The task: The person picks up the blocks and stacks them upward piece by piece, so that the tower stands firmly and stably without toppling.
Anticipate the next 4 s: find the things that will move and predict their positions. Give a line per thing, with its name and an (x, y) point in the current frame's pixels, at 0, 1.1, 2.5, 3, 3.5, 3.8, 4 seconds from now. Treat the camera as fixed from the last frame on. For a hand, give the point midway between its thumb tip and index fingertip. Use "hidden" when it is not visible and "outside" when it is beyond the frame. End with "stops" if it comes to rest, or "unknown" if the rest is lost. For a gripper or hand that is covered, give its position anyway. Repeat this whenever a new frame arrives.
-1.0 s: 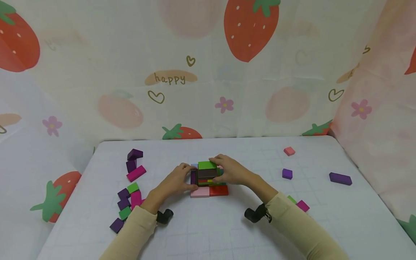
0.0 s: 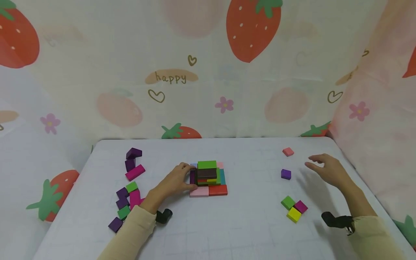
long purple block: hidden hidden (232, 148) (208, 159) (206, 162) stops

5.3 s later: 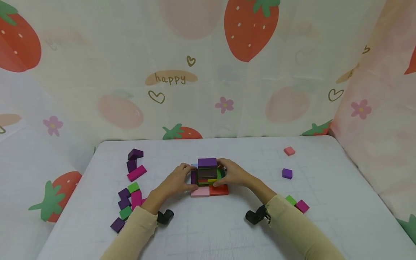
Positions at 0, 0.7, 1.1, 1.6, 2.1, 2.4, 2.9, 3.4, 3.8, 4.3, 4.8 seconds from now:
long magenta block: hidden (152, 201) (152, 201) (154, 200) (164, 183) (180, 172) (202, 171) (204, 172) (206, 173) stops
left hand: (196, 175) (169, 169) (155, 189) (151, 198) (163, 183) (177, 173) (197, 171) (201, 171) stops

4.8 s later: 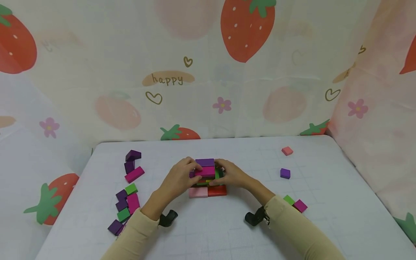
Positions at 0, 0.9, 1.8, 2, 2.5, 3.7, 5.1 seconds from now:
long magenta block: (133, 202) (133, 202) (133, 202) (133, 202) (136, 203) (172, 164) (205, 159)
left hand: (200, 172) (140, 170) (127, 191) (132, 195) (136, 196) (171, 166) (201, 159)

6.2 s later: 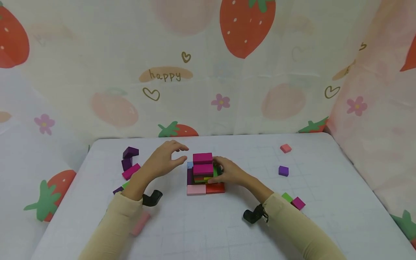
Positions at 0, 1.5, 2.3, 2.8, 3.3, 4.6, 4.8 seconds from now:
long light pink block: (140, 223) (141, 221) (156, 193) (168, 176) (189, 166) (206, 166) (207, 166)
left hand: (186, 154) (146, 213) (161, 191) (171, 174) (191, 163) (205, 165) (206, 165)

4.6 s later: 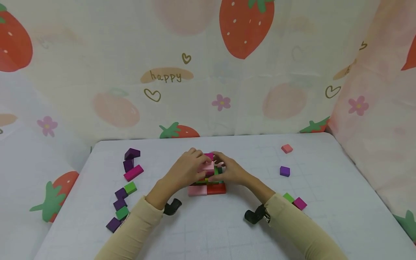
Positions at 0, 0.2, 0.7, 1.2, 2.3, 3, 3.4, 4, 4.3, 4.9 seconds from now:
small dark purple block: (121, 194) (121, 194) (121, 194) (121, 194) (121, 194) (121, 194) (121, 191) (121, 191) (115, 186) (156, 155)
left hand: (206, 165) (207, 165) (207, 166) (206, 166) (132, 175) (126, 187) (127, 188) (126, 187) (122, 182) (160, 155)

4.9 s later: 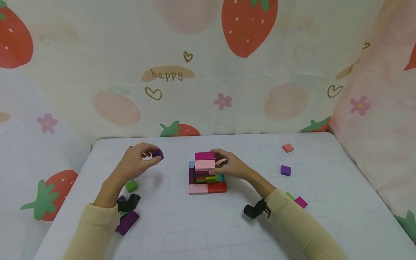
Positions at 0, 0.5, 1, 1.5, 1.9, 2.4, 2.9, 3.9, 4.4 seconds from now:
small dark purple block: (157, 154) (190, 152) (198, 154) stops
small lime green block: (131, 186) (131, 186) (131, 186) (131, 186) (131, 186) (131, 186) (131, 185) (135, 169) (146, 148)
left hand: (160, 154) (193, 152) (201, 153) (193, 149) (147, 161) (125, 190) (134, 182) (139, 168) (147, 147)

